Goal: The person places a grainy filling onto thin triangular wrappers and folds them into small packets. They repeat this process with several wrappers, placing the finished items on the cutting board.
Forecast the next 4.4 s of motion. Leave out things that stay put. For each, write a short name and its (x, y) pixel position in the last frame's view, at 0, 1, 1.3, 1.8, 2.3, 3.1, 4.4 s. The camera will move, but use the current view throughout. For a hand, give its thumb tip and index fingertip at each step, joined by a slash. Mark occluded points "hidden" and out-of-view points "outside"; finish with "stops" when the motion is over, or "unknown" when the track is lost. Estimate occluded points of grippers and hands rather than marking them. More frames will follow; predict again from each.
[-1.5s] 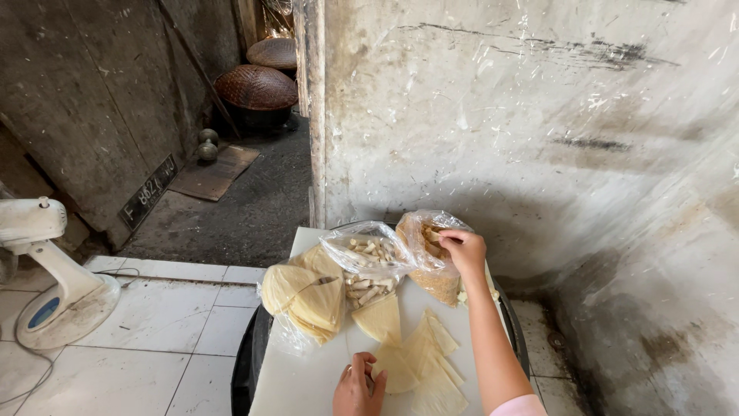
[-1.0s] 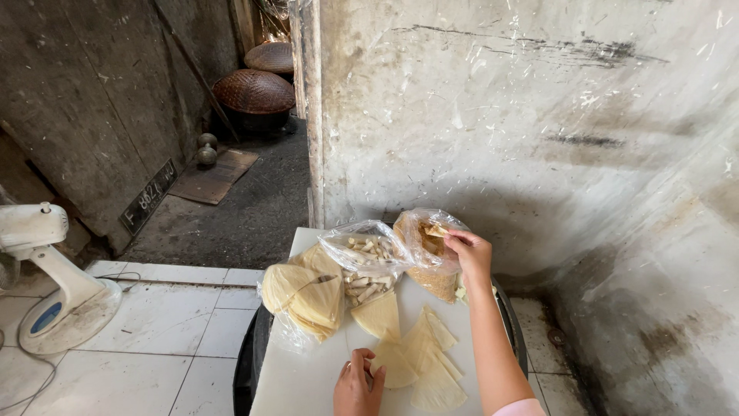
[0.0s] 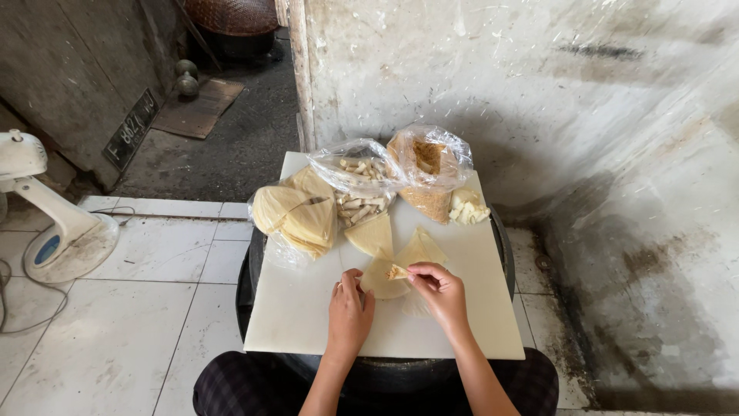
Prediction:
small folded wrapper scoop: (397, 273) (384, 281) (390, 275) (433, 279) (434, 277) stops
left hand: (370, 293)/(359, 274) (369, 293)/(358, 274) (370, 293)/(358, 274) (369, 294)/(358, 276) (365, 299)/(359, 278) (369, 293)/(369, 289) (372, 300)/(364, 293)
right hand: (411, 277)/(410, 270) (401, 289)/(396, 279) (407, 282)/(401, 275) (440, 282)/(432, 270) (395, 283)/(399, 277) (380, 302)/(385, 288) (386, 296)/(386, 289)

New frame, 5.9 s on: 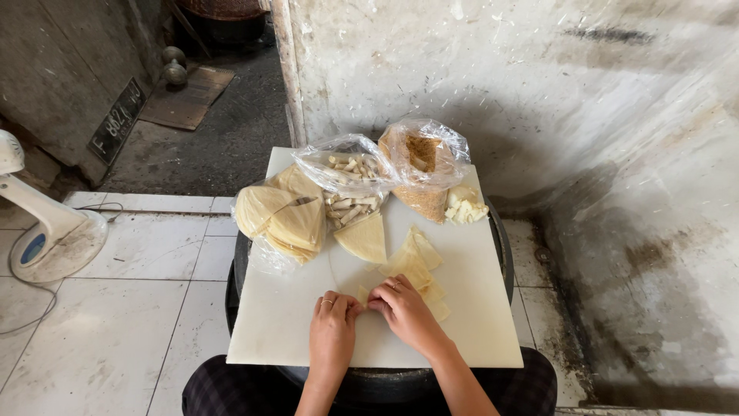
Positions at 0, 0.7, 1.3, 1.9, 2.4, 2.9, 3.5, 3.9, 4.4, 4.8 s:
thin triangular wrapper: (363, 297) (366, 300) (366, 302) (363, 300) (362, 298) (363, 296) (367, 290) (380, 279) (434, 276) (359, 164)
left hand: (359, 306)/(354, 306) (363, 305)/(356, 305) (364, 308)/(357, 307) (360, 304)/(349, 295) (357, 305)/(350, 295) (357, 308)/(356, 294) (362, 309)/(352, 286) (364, 309)/(352, 290) (364, 315)/(357, 300) (362, 315)/(355, 304)
right hand: (373, 305)/(375, 299) (373, 305)/(374, 298) (373, 310)/(376, 304) (373, 305)/(374, 301) (386, 304)/(371, 295) (390, 304)/(373, 291) (382, 303)/(372, 281) (394, 288)/(396, 277) (438, 290)/(447, 288) (382, 192)/(379, 180)

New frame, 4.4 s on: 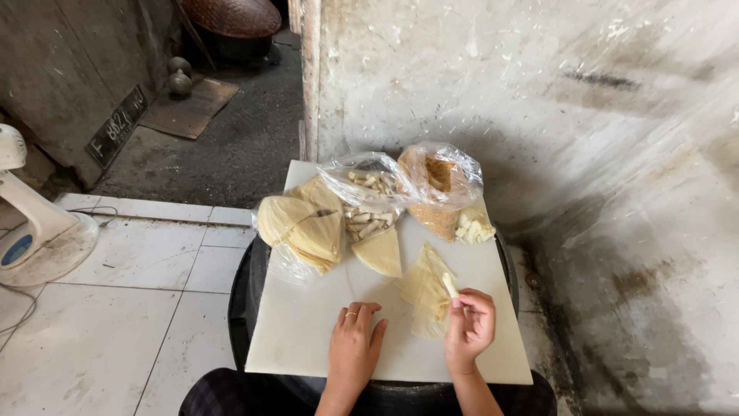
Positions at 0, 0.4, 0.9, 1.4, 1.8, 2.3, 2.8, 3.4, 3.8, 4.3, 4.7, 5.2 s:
thin triangular wrapper: (450, 287) (383, 178) hidden hidden hidden hidden hidden hidden hidden hidden hidden hidden
small folded wrapper scoop: (441, 310) (441, 310) (441, 310) (441, 310) (441, 309) (454, 267) (456, 178) (453, 164) (462, 170) (450, 167) (448, 162) (444, 165)
left hand: (384, 322)/(376, 308) (381, 322)/(374, 312) (392, 323)/(385, 311) (423, 330)/(404, 318) (421, 333)/(405, 321) (418, 333)/(407, 324) (415, 337)/(403, 329) (418, 336)/(397, 332) (408, 336)/(389, 335) stops
right hand: (455, 300)/(463, 297) (403, 206)/(401, 194) (464, 206)/(463, 201) (447, 288)/(444, 284) (451, 308)/(448, 302) (468, 268)/(464, 263) (472, 172)/(471, 169) (470, 160)/(468, 154) (474, 167)/(482, 152) (453, 168)/(459, 164) (455, 169)/(453, 162) (455, 173)/(454, 168)

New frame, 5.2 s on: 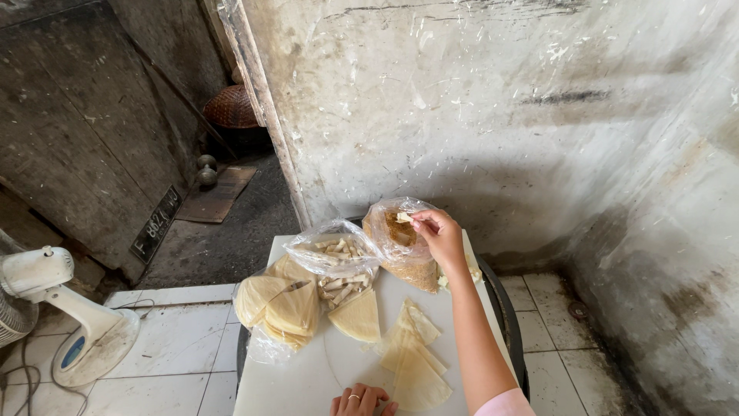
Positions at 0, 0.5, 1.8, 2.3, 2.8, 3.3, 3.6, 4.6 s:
small folded wrapper scoop: (404, 217) (395, 223) (355, 269) (339, 279) (354, 263) (397, 222) (403, 224) (394, 220)
left hand: (394, 400)/(379, 398) (391, 398)/(379, 388) (341, 278)/(345, 282) (322, 287)/(328, 290) (278, 301)/(289, 306) (222, 368)/(200, 374) (233, 368)/(213, 372) (241, 365)/(224, 366)
right hand: (414, 223)/(413, 219) (407, 227)/(404, 222) (373, 270)/(365, 265) (355, 278)/(346, 274) (374, 261)/(367, 257) (410, 225)/(406, 218) (413, 227)/(409, 222) (405, 225)/(405, 219)

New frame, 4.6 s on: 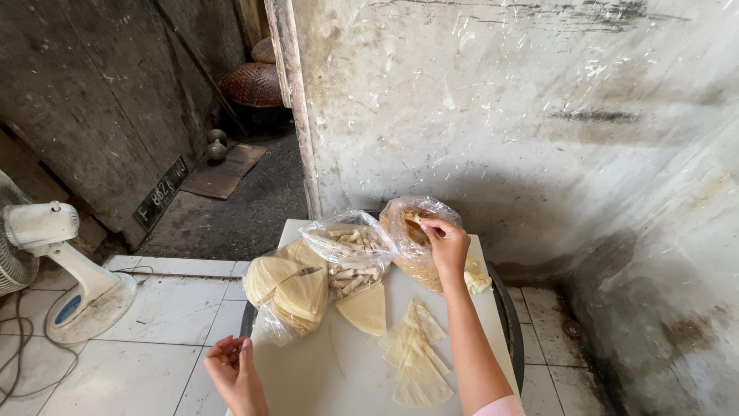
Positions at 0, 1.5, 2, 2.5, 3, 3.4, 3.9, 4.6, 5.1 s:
thin triangular wrapper: (420, 382) (420, 382) (420, 382) (420, 382) (420, 383) (404, 390) (378, 400) stops
small folded wrapper scoop: (413, 217) (435, 389) (432, 390) (449, 370) (447, 370) (446, 369) (449, 369) (448, 378) (448, 378)
left hand: (246, 343)/(230, 341) (405, 395)/(388, 384) (404, 393)/(393, 391) (407, 393)/(398, 390) (403, 394)/(394, 381) (384, 394)/(375, 379) (355, 412)/(348, 398) outside/(344, 406) outside/(343, 408)
right hand: (423, 224)/(424, 218) (453, 403)/(446, 394) (453, 407)/(442, 394) (468, 384)/(465, 375) (466, 385)/(462, 374) (465, 384)/(461, 373) (467, 385)/(462, 373) outside/(434, 403) outside/(401, 402)

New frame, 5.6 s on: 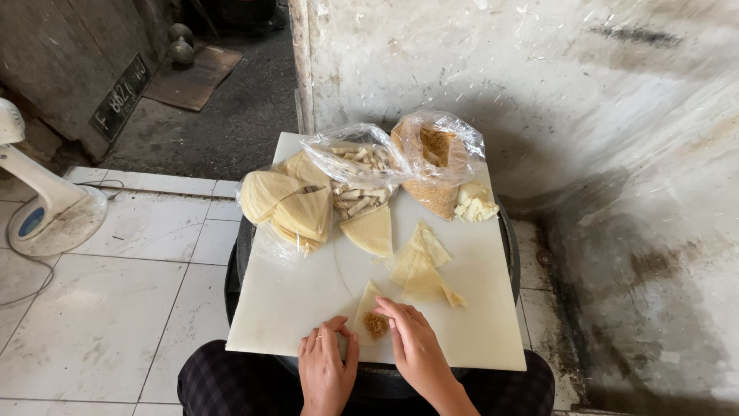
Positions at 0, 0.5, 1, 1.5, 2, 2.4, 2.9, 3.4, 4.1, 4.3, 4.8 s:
left hand: (352, 333)/(343, 321) (353, 331)/(343, 318) (351, 332)/(343, 319) (352, 331)/(343, 318) (351, 330)/(343, 317) (357, 334)/(346, 320) (360, 347)/(355, 327) (359, 333)/(360, 328) (364, 326)/(362, 320) (367, 320)/(361, 318) (368, 314)/(360, 316)
right hand: (390, 322)/(379, 296) (391, 334)/(365, 298) (390, 326)/(369, 294) (370, 345)/(375, 298) (380, 333)/(376, 300) (398, 330)/(407, 316) (387, 334)/(394, 313) (381, 346)/(382, 324) (389, 327)/(382, 318) (383, 322)/(380, 317) (387, 327)/(381, 318)

